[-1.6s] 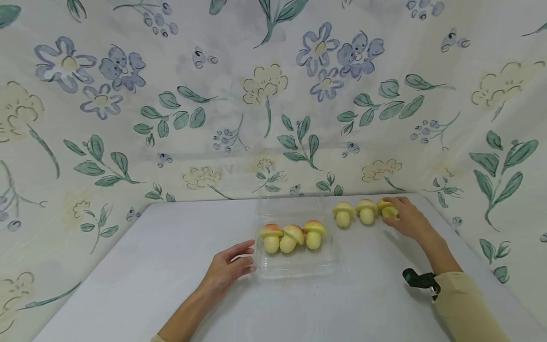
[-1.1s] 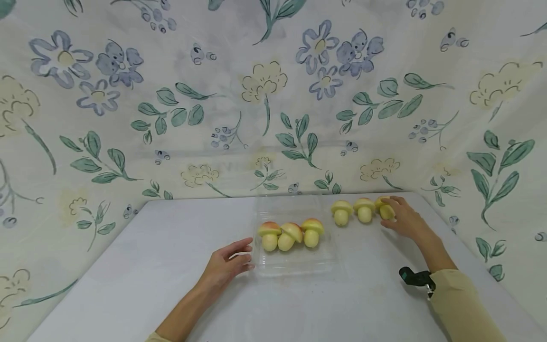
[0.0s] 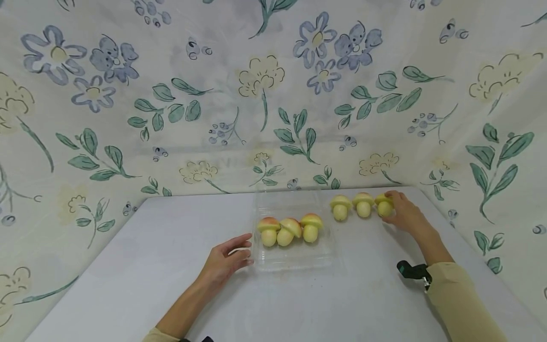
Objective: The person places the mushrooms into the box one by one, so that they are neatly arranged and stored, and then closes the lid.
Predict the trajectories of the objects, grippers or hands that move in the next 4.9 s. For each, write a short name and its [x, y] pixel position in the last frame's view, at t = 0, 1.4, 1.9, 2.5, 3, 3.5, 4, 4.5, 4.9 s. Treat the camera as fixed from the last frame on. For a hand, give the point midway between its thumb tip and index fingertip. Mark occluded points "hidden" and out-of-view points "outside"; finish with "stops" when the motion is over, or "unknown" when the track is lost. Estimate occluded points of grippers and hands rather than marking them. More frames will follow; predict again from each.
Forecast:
yellow toy mushroom with reddish cap: [385, 205] [384, 209] [386, 211] [388, 208] [385, 203] [378, 198] [359, 200] [339, 209] [329, 215]
right hand: [370, 205] [367, 208] [368, 209] [371, 207] [367, 202] [359, 196] [340, 199] [322, 208] [310, 214]

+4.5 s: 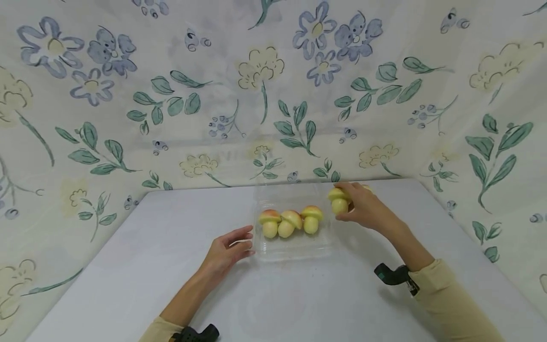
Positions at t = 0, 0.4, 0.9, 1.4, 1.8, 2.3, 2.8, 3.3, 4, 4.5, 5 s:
yellow toy mushroom with reddish cap: [339, 201] [329, 207] [308, 212] [292, 215] [281, 223] [274, 228] [268, 235] [269, 240] stops
right hand: [322, 200] [311, 206] [291, 212] [274, 215] [264, 223] [256, 227] [253, 228] [256, 234] [277, 214] [307, 202] [317, 199]

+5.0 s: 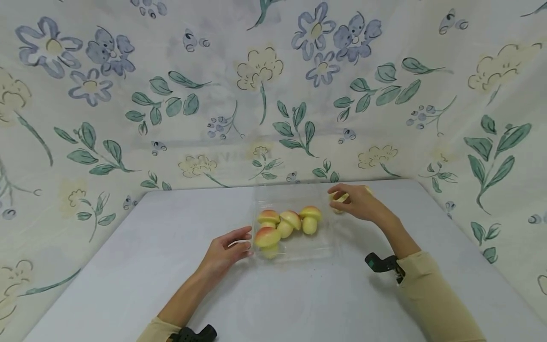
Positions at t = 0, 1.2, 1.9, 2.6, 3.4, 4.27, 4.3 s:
yellow toy mushroom with reddish cap: [367, 191] [367, 191] [360, 197] stops
right hand: [316, 199] [339, 192] [341, 195] [342, 199] stops

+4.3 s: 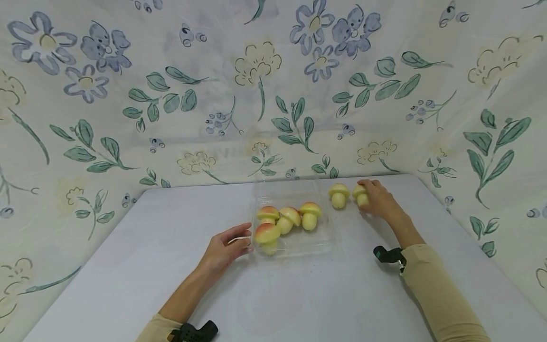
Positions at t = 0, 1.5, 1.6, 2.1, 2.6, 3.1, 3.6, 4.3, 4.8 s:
yellow toy mushroom with reddish cap: [361, 196] [345, 185] [343, 186] [336, 189] [327, 195] [315, 204] [305, 215] [292, 227] [291, 227]
right hand: [344, 194] [327, 186] [325, 187] [318, 189] [309, 195] [296, 204] [287, 216] [274, 226] [274, 226]

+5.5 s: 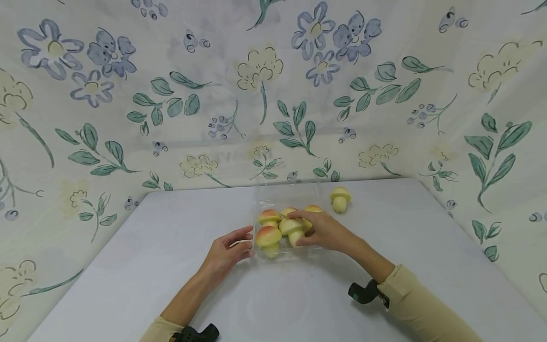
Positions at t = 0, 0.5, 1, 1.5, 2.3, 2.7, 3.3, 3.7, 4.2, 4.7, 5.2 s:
right hand: [279, 229] [282, 230] [284, 229] [289, 227] [300, 211] [315, 201] [325, 203] [326, 199] [326, 195] [320, 193] [318, 197]

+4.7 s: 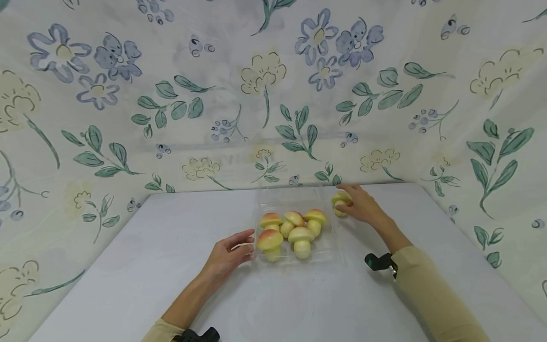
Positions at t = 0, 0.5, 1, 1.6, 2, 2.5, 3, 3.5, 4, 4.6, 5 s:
yellow toy mushroom with reddish cap: [341, 203] [337, 203] [336, 204] [337, 204] [338, 203] [339, 206] [340, 206] [337, 207] [333, 210] [324, 217] [320, 226]
right hand: [322, 196] [320, 200] [320, 201] [321, 201] [322, 201] [323, 205] [324, 205] [322, 206] [317, 210] [308, 218] [304, 226]

